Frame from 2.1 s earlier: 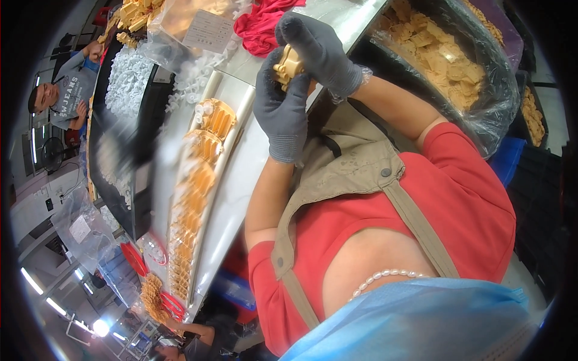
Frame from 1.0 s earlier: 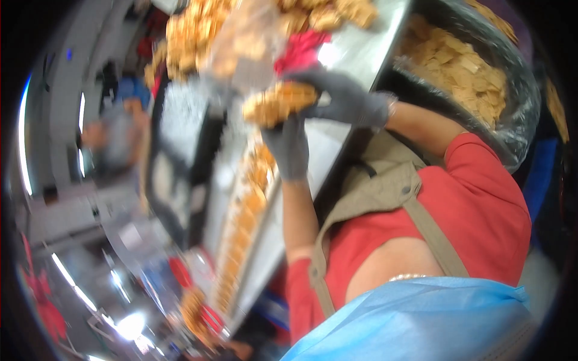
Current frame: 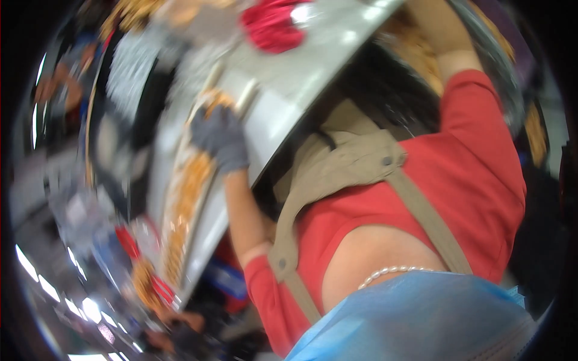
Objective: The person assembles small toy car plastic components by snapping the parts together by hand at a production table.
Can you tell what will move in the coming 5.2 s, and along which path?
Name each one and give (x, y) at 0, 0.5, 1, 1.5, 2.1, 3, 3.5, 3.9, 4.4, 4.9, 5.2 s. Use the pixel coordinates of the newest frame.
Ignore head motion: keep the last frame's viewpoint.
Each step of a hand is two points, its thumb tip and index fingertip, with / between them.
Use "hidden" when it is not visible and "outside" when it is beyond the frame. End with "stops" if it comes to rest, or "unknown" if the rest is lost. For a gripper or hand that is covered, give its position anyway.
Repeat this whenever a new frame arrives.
orange housing half with white gears: (215, 105) (231, 78) (223, 86) (226, 78) (232, 67) (214, 83) (235, 89) (226, 98) (238, 100) (210, 108) (208, 81)
orange plastic housing cover: hidden hidden hidden (427, 13) (248, 28) (234, 28) (210, 64) (226, 76) (252, 77) (230, 84) (221, 65)
left hand: (225, 109)/(219, 107) (228, 82)/(211, 77) (227, 84)/(193, 80) (217, 83)/(192, 79) (222, 75)/(206, 74) (222, 77)/(221, 60) (214, 83)/(232, 61) (213, 83)/(228, 66) (250, 81)/(235, 65) (214, 99)/(199, 76) (227, 79)/(205, 58)

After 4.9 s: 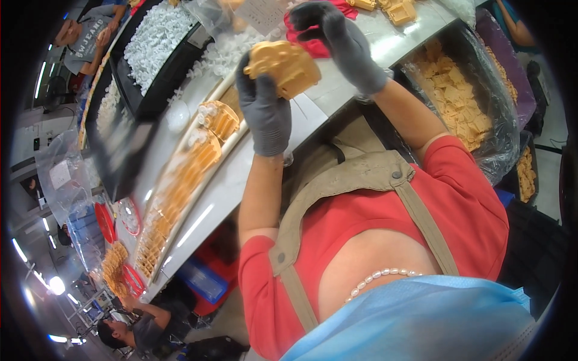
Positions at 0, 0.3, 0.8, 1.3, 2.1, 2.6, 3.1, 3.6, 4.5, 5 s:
orange housing half with white gears: (280, 74) (275, 57) hidden hidden hidden hidden hidden hidden hidden hidden
orange plastic housing cover: (284, 67) (278, 47) hidden hidden hidden hidden hidden hidden hidden hidden
orange housing half with white gears: (219, 119) (219, 119) (219, 111) (238, 97) (254, 79) (324, 46) (314, 69) (320, 66) (308, 42) hidden
orange plastic housing cover: hidden hidden hidden hidden hidden (399, 0) (310, 56) (321, 61) (306, 40) hidden
orange housing half with white gears: (202, 146) (202, 146) (202, 146) (202, 146) (202, 146) (202, 146) (202, 146) (202, 146) (202, 146) (202, 134)
left hand: (267, 74)/(252, 50) (282, 61)/(259, 38) (234, 109)/(209, 101) (237, 99)/(220, 92) (238, 81)/(251, 69) (281, 40)/(304, 28) (281, 55)/(302, 44) (309, 56)/(302, 45) (298, 50)/(269, 25) (224, 117)/(195, 112)
right hand: (309, 29)/(296, 18) (302, 71)/(300, 37) unknown

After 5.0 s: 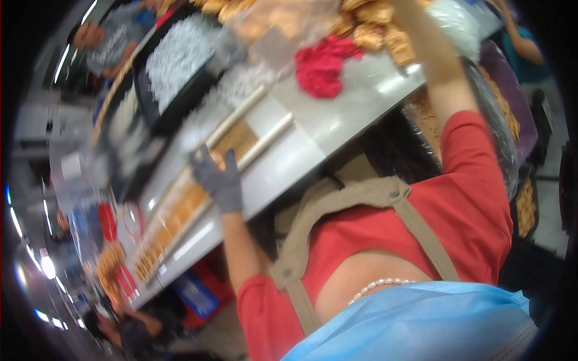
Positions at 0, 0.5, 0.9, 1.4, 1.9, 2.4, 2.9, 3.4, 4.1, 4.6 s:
orange housing half with white gears: (211, 162) (230, 143) (241, 133) (285, 118) (324, 114) (316, 129) (320, 128) (322, 125) (296, 124) (316, 130)
orange plastic housing cover: hidden hidden hidden hidden (387, 99) (321, 121) (324, 120) (327, 117) (298, 111) (311, 123)
left hand: (233, 148)/(207, 139) (232, 153)/(222, 144) (234, 136)/(216, 126) (265, 132)/(271, 121) (313, 114)/(316, 98) (292, 117)/(309, 104) (319, 122)/(305, 103) (340, 129)/(321, 106) (308, 125)/(269, 95) (332, 126)/(305, 108)
right hand: outside (428, 10)/(432, 7) (439, 135)/(441, 139) (439, 125)/(445, 131) (401, 106)/(390, 93) (337, 124)/(343, 126) (327, 86)/(325, 93) (330, 75)/(321, 91) (313, 125)/(314, 86) (328, 99)/(334, 94)

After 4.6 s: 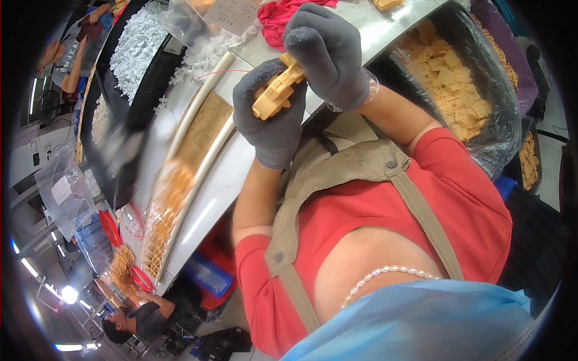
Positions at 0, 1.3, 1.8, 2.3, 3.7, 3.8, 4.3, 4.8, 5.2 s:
orange housing half with white gears: (176, 178) (176, 178) (176, 178) (200, 129) (259, 48) (278, 33) (267, 49) (270, 46) (315, 65)
orange plastic housing cover: hidden hidden hidden hidden hidden hidden hidden (442, 80) (387, 41)
orange housing half with white gears: hidden (181, 180) (181, 180) (200, 136) (230, 88) stops
orange housing half with white gears: hidden hidden (174, 197) (189, 156) (211, 118) stops
orange housing half with white gears: hidden hidden hidden (180, 177) (194, 146) stops
orange housing half with white gears: hidden hidden hidden (172, 197) (183, 172) stops
left hand: (305, 82)/(268, 67) (187, 179)/(171, 189) (163, 203)/(159, 222) (178, 187)/(164, 202) (281, 57)/(260, 59) (303, 43)/(282, 41) (278, 47)/(227, 33) (266, 39)/(252, 34) (307, 67)/(307, 53)

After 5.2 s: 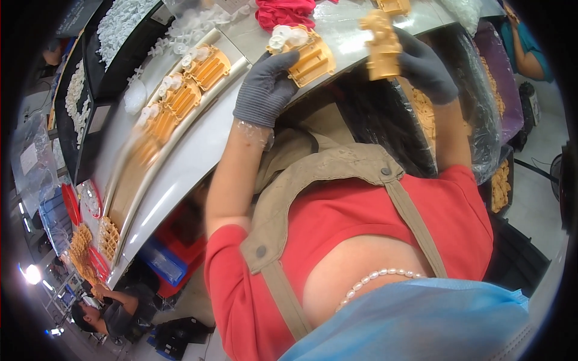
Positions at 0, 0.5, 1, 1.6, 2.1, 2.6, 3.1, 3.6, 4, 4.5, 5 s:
orange housing half with white gears: (302, 54) (299, 72) (308, 76) (252, 56) hidden hidden hidden hidden hidden hidden hidden
orange plastic housing cover: (381, 45) (299, 68) (305, 68) (258, 43) hidden hidden hidden hidden hidden hidden hidden
orange housing half with white gears: (144, 147) (144, 147) (144, 147) (144, 147) (144, 147) (139, 160) (137, 157) (190, 117) (299, 79) (311, 86) (297, 87)
left hand: (293, 55)/(296, 41) (262, 56)/(291, 49) (312, 78)/(292, 47) (240, 51)/(232, 24) (182, 97)/(156, 89) (136, 169)/(128, 162) (128, 158)/(132, 154) (184, 124)/(184, 104) (274, 87)/(282, 63) (267, 56)/(309, 56) (307, 81)/(290, 52)
right hand: (399, 55)/(379, 31) (322, 62)/(324, 51) (308, 40)/(303, 34) (280, 40)/(290, 4) unknown

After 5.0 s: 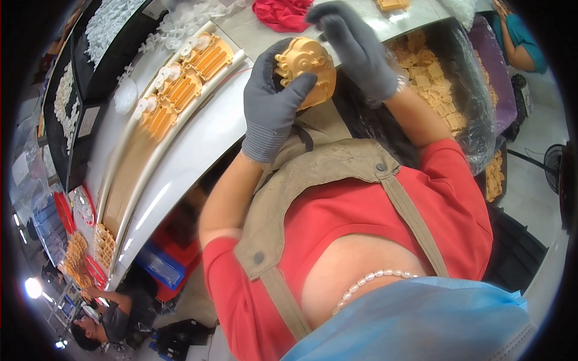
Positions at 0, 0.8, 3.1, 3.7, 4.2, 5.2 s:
orange housing half with white gears: (156, 116) (156, 116) (245, 92) (279, 92) (263, 93) (254, 91)
orange housing half with white gears: (303, 79) (237, 40) hidden hidden hidden hidden
orange plastic housing cover: (307, 69) (242, 41) hidden hidden hidden hidden
orange plastic housing cover: hidden hidden (448, 52) (298, 95) (268, 102) (258, 83)
left hand: (312, 73)/(292, 43) (237, 58)/(212, 26) (239, 98)/(241, 76) (237, 66)/(269, 57) (255, 80)/(263, 64) (231, 77)/(244, 60)
right hand: (319, 37)/(312, 22) (277, 48)/(268, 11) (456, 67)/(448, 63) (325, 73)/(295, 59) (264, 75)/(236, 62) (277, 102)/(246, 57)

